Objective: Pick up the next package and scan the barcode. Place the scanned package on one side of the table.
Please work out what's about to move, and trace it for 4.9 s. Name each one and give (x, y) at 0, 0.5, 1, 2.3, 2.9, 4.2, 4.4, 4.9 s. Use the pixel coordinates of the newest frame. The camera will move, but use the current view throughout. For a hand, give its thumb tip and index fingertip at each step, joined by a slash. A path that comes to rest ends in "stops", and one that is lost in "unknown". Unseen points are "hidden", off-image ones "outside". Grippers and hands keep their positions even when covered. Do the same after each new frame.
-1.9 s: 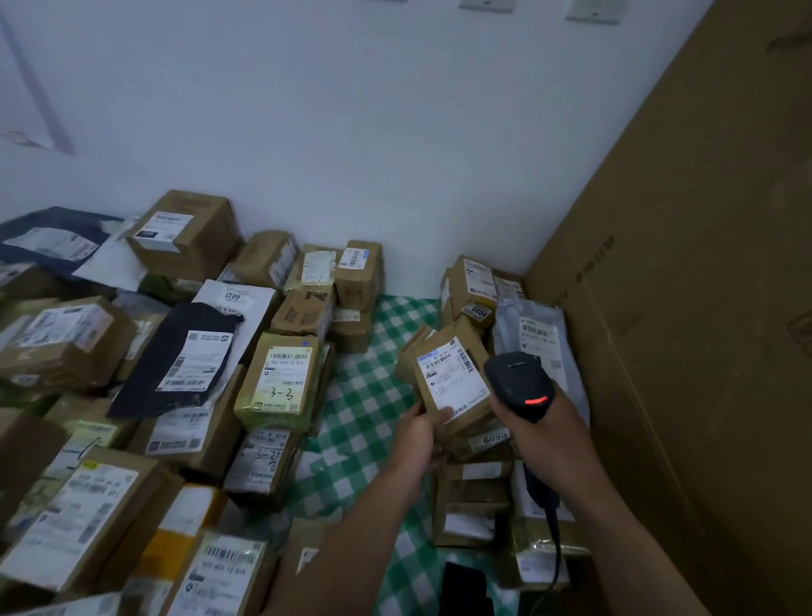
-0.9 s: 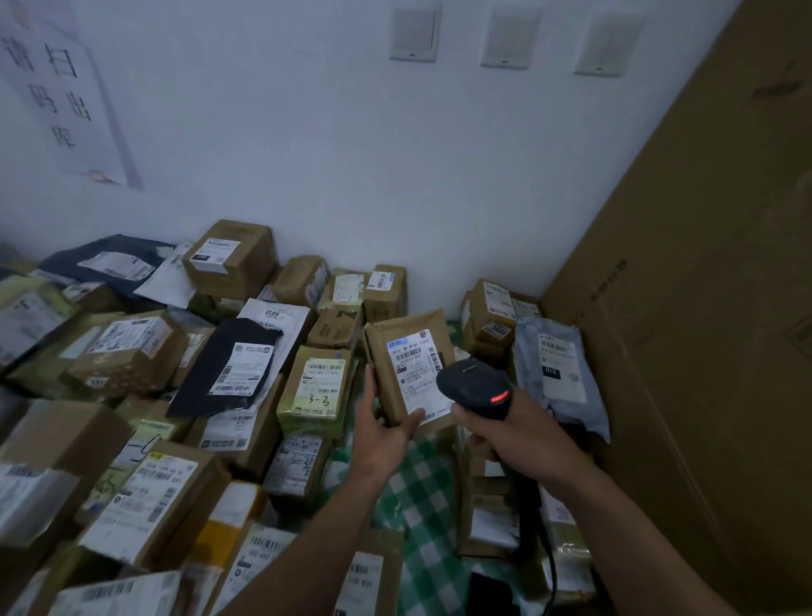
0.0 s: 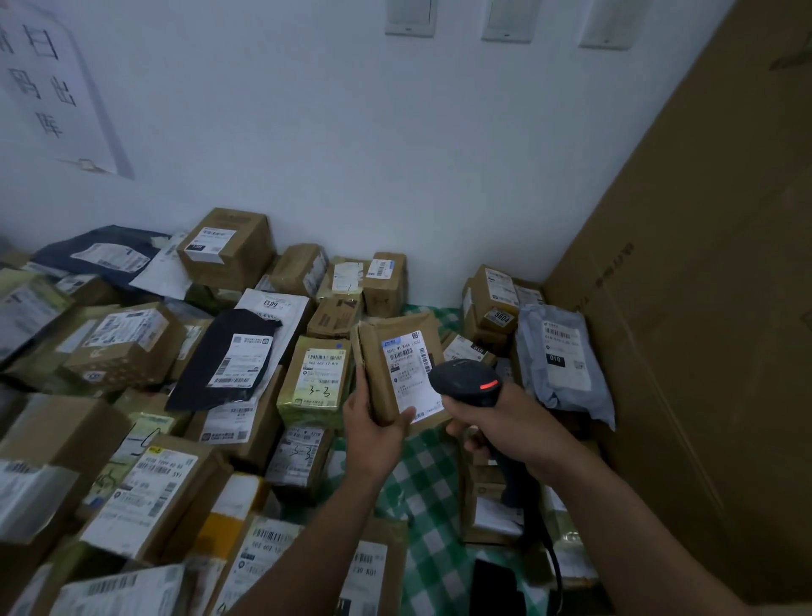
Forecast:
black handheld barcode scanner: (468, 386) (464, 416) (466, 421) (545, 426) (499, 420) (465, 427) (452, 436) (457, 434)
flat brown box with large white and blue label: (403, 372) (395, 446) (374, 438) (379, 449) (379, 449) hidden hidden hidden
brown box with small white and blue label: (494, 407) (494, 407) (494, 407) (488, 414) (446, 389) (398, 418) (380, 441) (371, 442)
left hand: (420, 410)/(362, 360) (390, 469)/(354, 423) (405, 478)/(393, 434) (475, 435)/(475, 420) (423, 415)/(414, 384) (379, 441)/(369, 418) (363, 465)/(344, 438) (393, 473)/(369, 442)
right hand: (444, 397)/(442, 392) (439, 428)/(442, 417) (444, 432)/(446, 420) (520, 434)/(522, 429) (475, 436)/(481, 418) (445, 443)/(448, 422) (434, 452)/(435, 436) (435, 449)/(436, 435)

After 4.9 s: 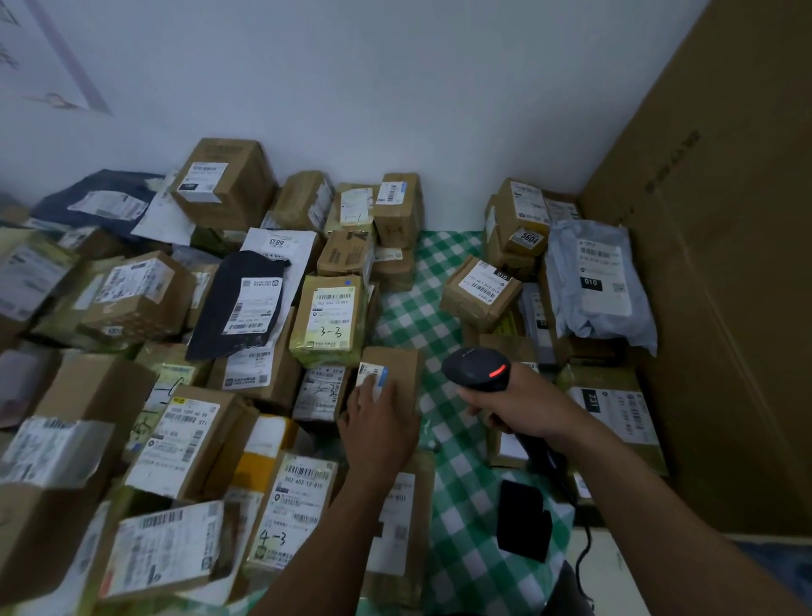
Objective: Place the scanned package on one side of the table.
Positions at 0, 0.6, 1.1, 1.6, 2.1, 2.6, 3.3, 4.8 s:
black handheld barcode scanner: (480, 372) (537, 317) (543, 312) (549, 304) (547, 328) (484, 364) (466, 384) (400, 381)
small brown box with 010 label: (481, 291) (487, 279) (473, 276) (473, 346) (470, 371) (425, 337) (411, 347) (325, 403)
left hand: (416, 408)/(391, 379) (491, 292)/(441, 268) (476, 293)/(444, 271) (462, 364)/(457, 287) (482, 427)/(461, 372) (424, 380)/(402, 300) (399, 388)/(382, 312) (357, 417)/(335, 355)
right hand: (457, 388)/(458, 373) (513, 321)/(515, 323) (518, 320)/(521, 322) (509, 318)/(519, 295) (497, 343)/(513, 315) (464, 394)/(468, 384) (445, 417)/(445, 393) (378, 403)/(377, 380)

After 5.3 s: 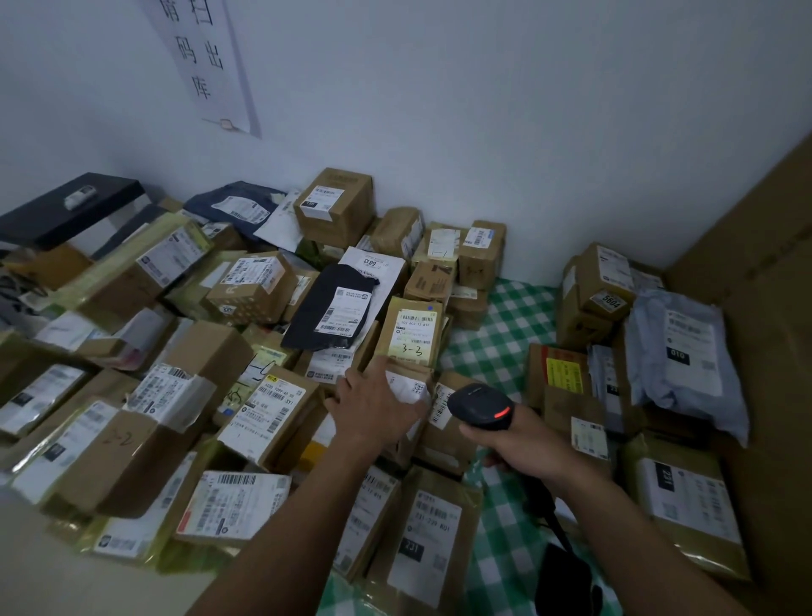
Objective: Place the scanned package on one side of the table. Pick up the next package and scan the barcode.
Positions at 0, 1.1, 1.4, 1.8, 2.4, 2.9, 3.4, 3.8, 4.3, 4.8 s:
black handheld barcode scanner: (482, 409) (629, 418) (636, 427) (616, 385) (572, 322) (575, 270) (571, 265) (563, 237) (528, 238) (562, 261)
long taped brown box with small pale label: hidden (574, 435) (572, 420) (538, 353) (487, 272) (473, 265) (468, 265) (445, 236) (444, 242) (436, 246)
left hand: (431, 395)/(386, 358) (596, 457)/(568, 406) (581, 432)/(560, 396) (519, 374)/(517, 341) (457, 285)/(461, 257) (455, 290)/(440, 249) (447, 289)/(435, 249) (432, 248)/(424, 224) (431, 231)/(426, 229) (492, 270)/(482, 257)
right hand: (458, 427)/(462, 405) (600, 418)/(606, 409) (606, 428)/(610, 425) (581, 389)/(593, 369) (543, 330)/(546, 321) (543, 277)/(541, 268) (539, 274)/(541, 272) (533, 244)/(539, 238) (506, 244)/(510, 242) (537, 264)/(542, 264)

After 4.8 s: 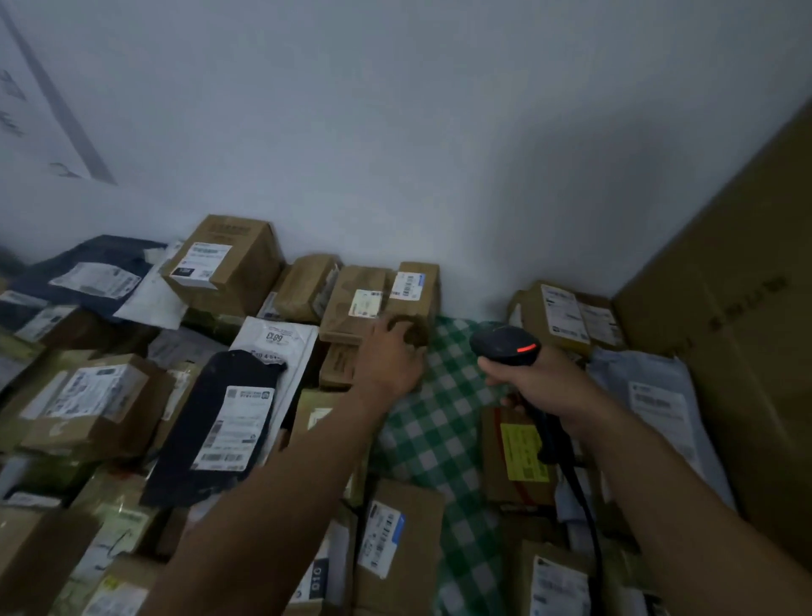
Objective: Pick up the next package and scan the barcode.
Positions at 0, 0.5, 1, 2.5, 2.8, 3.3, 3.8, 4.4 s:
black handheld barcode scanner: (506, 348) (578, 432) (579, 430) (623, 479) (557, 539) (541, 543) (561, 519) (551, 458)
brown box with yellow label and red tape: (519, 456) (520, 458) (505, 432) (457, 473) (438, 415) (430, 406) (448, 424) (451, 432)
left hand: (424, 346)/(411, 326) (546, 487)/(496, 418) (506, 439)/(482, 402) (414, 506)/(371, 438) (414, 439)/(374, 381) (405, 427)/(372, 370) (432, 448)/(387, 413) (443, 450)/(402, 415)
right hand: (476, 357)/(482, 350) (545, 438)/(550, 440) (551, 439)/(552, 436) (579, 489)/(585, 459) (514, 563)/(517, 536) (501, 574)/(508, 558) (518, 538)/(522, 505) (521, 470)/(527, 463)

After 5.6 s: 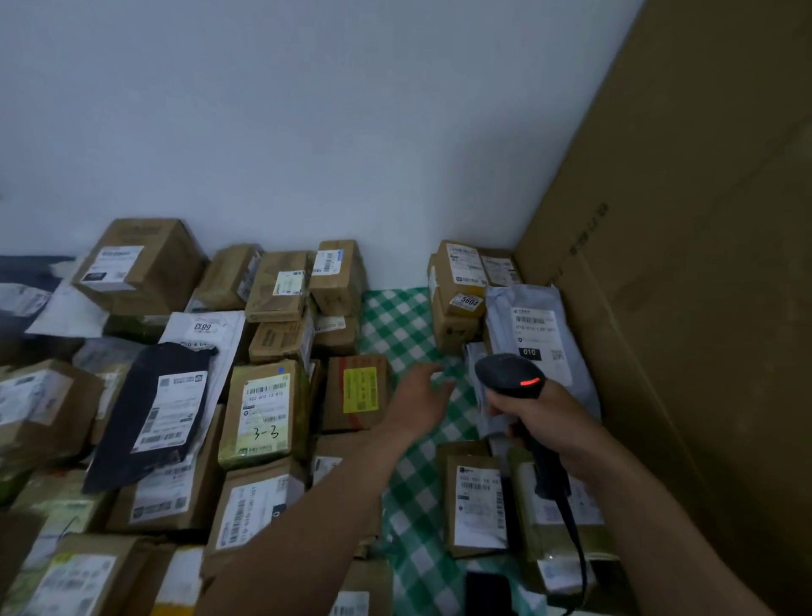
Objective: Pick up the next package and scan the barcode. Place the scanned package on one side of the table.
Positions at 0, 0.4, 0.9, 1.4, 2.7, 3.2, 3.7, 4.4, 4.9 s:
black handheld barcode scanner: (511, 378) (586, 387) (595, 381) (553, 398) (432, 375) (401, 372) (310, 404) (491, 353) (575, 357)
large grey mailer bag with 010 label: (539, 345) (538, 343) (513, 361) (464, 389) (379, 344) (336, 355) (238, 401) (224, 413) (224, 413)
left hand: (453, 379)/(443, 368) (544, 374)/(521, 356) (503, 396)/(495, 365) (460, 449)/(428, 387) (366, 379)/(349, 354) (314, 382)/(310, 352) (202, 430)/(191, 389) (420, 369)/(407, 348) (527, 352)/(502, 342)
right hand: (487, 391)/(487, 389) (553, 396)/(551, 395) (559, 387)/(570, 382) (511, 422)/(529, 390) (401, 390)/(406, 377) (372, 390)/(374, 387) (281, 433)/(289, 426) (459, 363)/(464, 351) (547, 363)/(549, 365)

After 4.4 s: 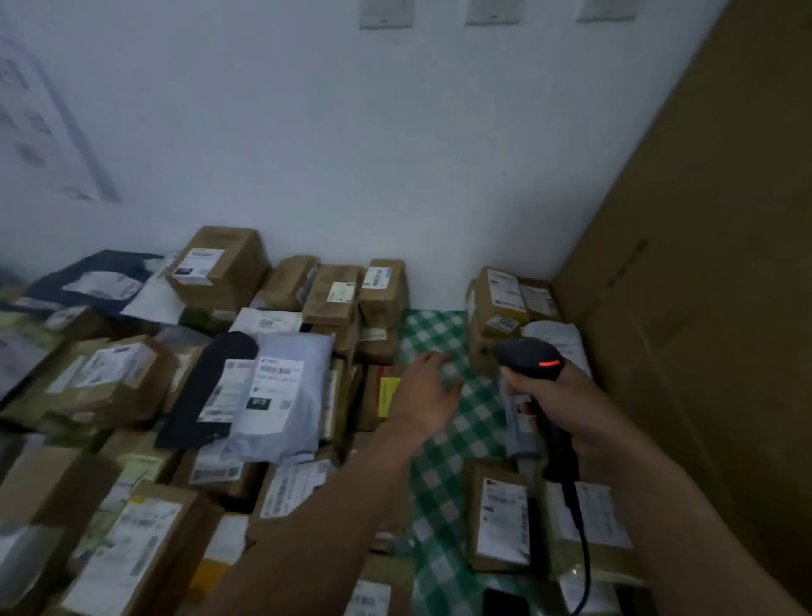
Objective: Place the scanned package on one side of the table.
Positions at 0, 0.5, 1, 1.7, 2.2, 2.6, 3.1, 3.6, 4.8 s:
black handheld barcode scanner: (530, 361) (610, 380) (614, 368) (535, 366) (457, 351) (453, 350) (467, 344) (471, 360) (549, 462)
small pale mailer bag with 231 label: (558, 345) (561, 358) (554, 348) (458, 361) (402, 335) (399, 340) (409, 357) (398, 382) (399, 391)
left hand: (461, 374)/(450, 356) (562, 374)/(538, 364) (536, 370)/(520, 351) (441, 380)/(419, 352) (395, 355)/(373, 330) (391, 358)/(372, 333) (393, 366)/(381, 348) (410, 401)/(402, 366) (491, 506)/(488, 493)
right hand: (501, 366)/(505, 358) (582, 383)/(584, 386) (580, 365)/(608, 357) (498, 377)/(511, 365) (430, 363)/(432, 361) (424, 361)/(428, 362) (441, 353)/(443, 350) (446, 367)/(452, 364) (522, 473)/(521, 474)

